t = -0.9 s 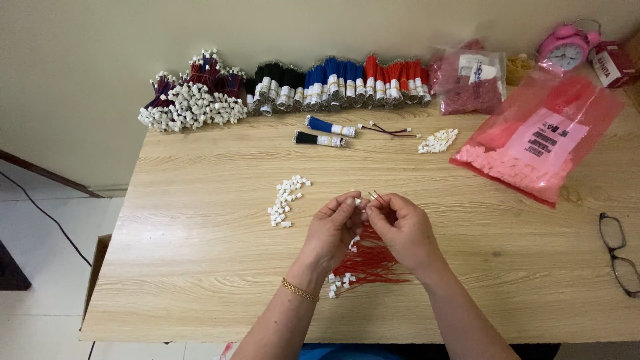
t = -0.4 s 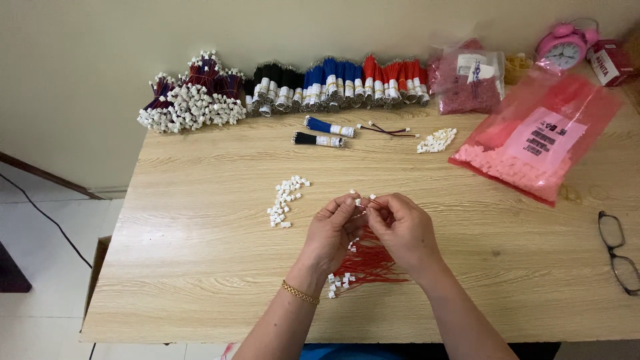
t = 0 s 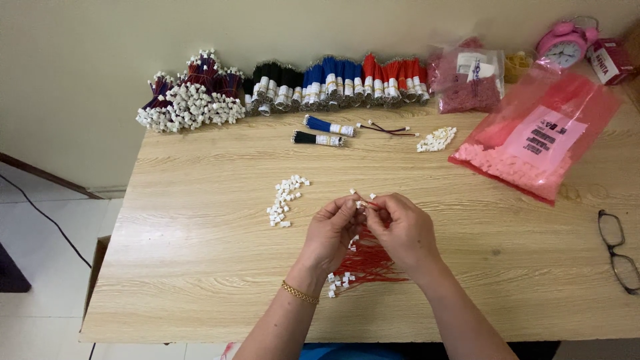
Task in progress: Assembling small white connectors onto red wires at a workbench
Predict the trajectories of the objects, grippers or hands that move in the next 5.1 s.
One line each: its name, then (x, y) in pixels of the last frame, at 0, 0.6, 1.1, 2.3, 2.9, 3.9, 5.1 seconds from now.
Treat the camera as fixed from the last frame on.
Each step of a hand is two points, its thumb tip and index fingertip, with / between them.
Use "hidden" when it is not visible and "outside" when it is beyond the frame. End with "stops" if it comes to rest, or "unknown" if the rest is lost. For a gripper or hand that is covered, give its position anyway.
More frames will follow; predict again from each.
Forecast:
left hand: (352, 202)/(357, 200) (332, 188)/(326, 177) (312, 185)/(312, 184) (353, 198)/(360, 195) (353, 198)/(361, 198) (362, 202)/(368, 201) (350, 206)/(348, 199)
right hand: (368, 211)/(371, 209) (369, 210)/(369, 211) (379, 203)/(377, 207) (374, 202)/(372, 202) (370, 213)/(373, 211) (368, 214)/(371, 213) (370, 205)/(368, 202)

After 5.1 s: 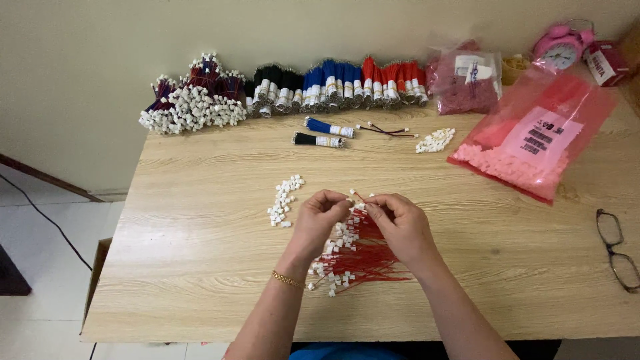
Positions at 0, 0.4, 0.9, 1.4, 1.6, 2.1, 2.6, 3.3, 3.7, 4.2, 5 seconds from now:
left hand: (349, 205)/(347, 199) (352, 204)/(357, 198) (351, 204)/(357, 198) (351, 204)/(360, 199) (351, 204)/(359, 200) (357, 204)/(362, 199) (350, 200)/(355, 196) (349, 200)/(354, 195) (349, 204)/(351, 200) (347, 202)/(351, 195) (351, 202)/(355, 197)
right hand: (369, 204)/(367, 200) (367, 209)/(368, 206) (367, 213)/(367, 210) (367, 213)/(370, 213) (368, 212)/(371, 211) (365, 211)/(368, 213) (367, 210)/(368, 207) (359, 210)/(361, 210) stops

